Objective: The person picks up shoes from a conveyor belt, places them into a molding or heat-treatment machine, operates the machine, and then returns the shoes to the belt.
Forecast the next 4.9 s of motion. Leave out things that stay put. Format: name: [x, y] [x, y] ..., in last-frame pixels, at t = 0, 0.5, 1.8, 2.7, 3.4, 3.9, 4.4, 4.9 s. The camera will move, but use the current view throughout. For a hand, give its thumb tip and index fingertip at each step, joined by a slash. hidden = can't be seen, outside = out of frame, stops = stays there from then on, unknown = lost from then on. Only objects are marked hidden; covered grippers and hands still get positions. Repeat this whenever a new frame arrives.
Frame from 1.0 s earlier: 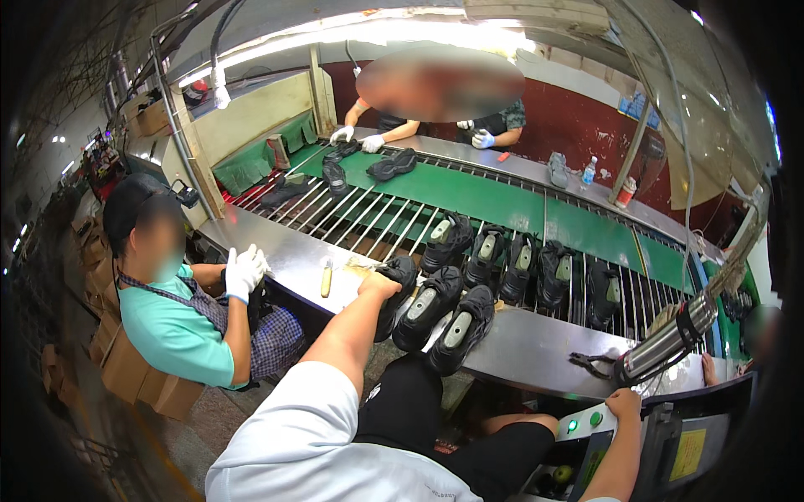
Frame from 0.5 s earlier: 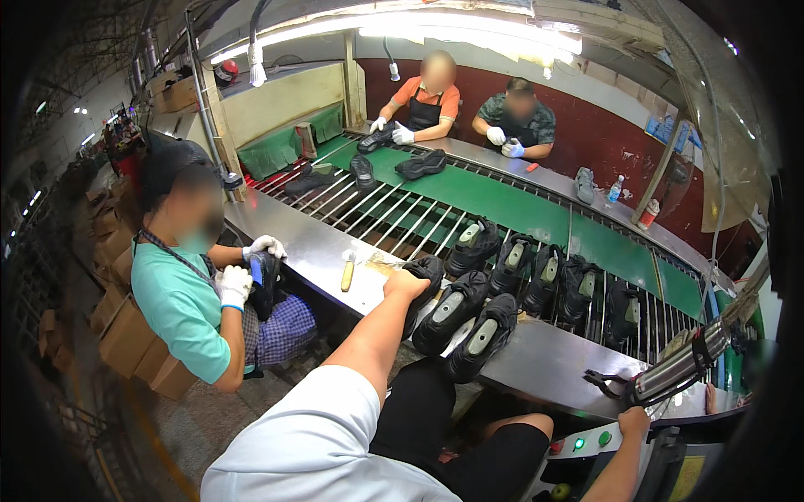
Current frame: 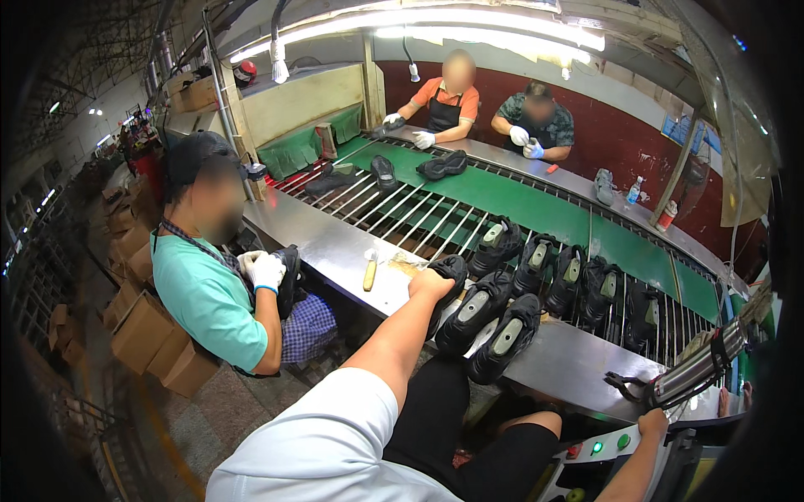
left hand: [450, 283]/[433, 282] [449, 282]/[434, 280] [435, 278]/[420, 274] [473, 311]/[467, 291] [437, 306]/[441, 299] [465, 315]/[466, 299] [467, 306]/[461, 286] [470, 307]/[463, 287]

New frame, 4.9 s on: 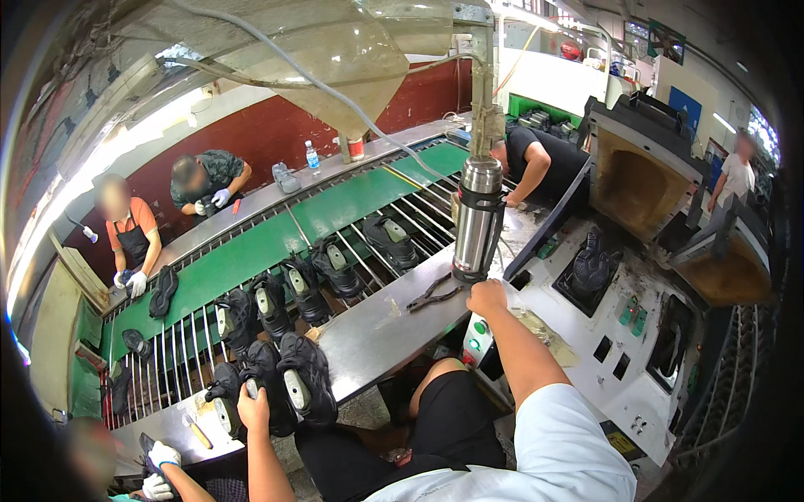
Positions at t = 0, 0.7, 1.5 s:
black sneaker: [592, 264] [597, 251] [589, 310]
right hand: [471, 299]/[476, 297] [574, 250]/[607, 241] [555, 319]/[583, 313]

